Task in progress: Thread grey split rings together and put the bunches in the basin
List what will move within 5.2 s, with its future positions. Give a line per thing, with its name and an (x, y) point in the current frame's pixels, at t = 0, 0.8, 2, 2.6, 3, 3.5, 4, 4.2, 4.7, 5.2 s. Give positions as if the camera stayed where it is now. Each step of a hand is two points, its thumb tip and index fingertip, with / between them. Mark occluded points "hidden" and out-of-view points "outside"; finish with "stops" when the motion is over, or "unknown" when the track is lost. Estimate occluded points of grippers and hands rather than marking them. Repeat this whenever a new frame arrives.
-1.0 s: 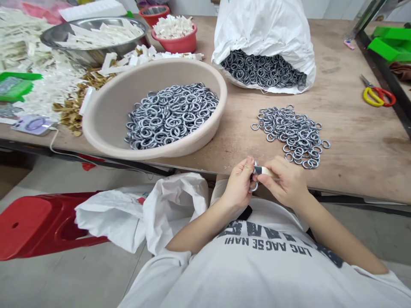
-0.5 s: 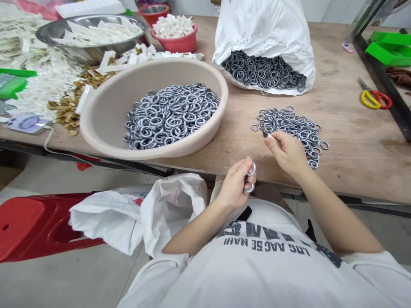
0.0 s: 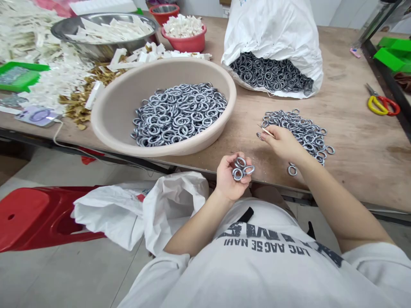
bunch of grey rings: (241, 169) (264, 166) (261, 171) (262, 172) (258, 171) (255, 165) (266, 157) (267, 154) (257, 145) (254, 158)
small white-handled blade: (266, 132) (279, 156) (267, 166) (267, 167) (286, 142) (284, 155) (277, 148) (281, 145) (279, 143) (276, 156)
grey split ring: (260, 136) (266, 151) hidden hidden hidden hidden hidden hidden hidden hidden
grey split ring: hidden hidden hidden hidden (277, 139) (273, 149) (267, 140) (265, 137) (260, 136) hidden
left hand: (239, 156)/(241, 159) (264, 147)/(264, 153) (266, 151)/(264, 162) (267, 152)/(263, 165) (264, 154)/(260, 166) (256, 147)/(252, 156) (270, 138)/(274, 143) (269, 136)/(273, 140) (262, 136)/(265, 141) (266, 144)/(259, 155)
right hand: (261, 136)/(263, 141) (272, 154)/(267, 157) (265, 171)/(270, 172) (264, 171)/(271, 174) (279, 142)/(285, 144) (277, 150)/(275, 151) (270, 144)/(266, 146) (270, 141)/(273, 141) (265, 142)/(273, 142) (278, 152)/(277, 160)

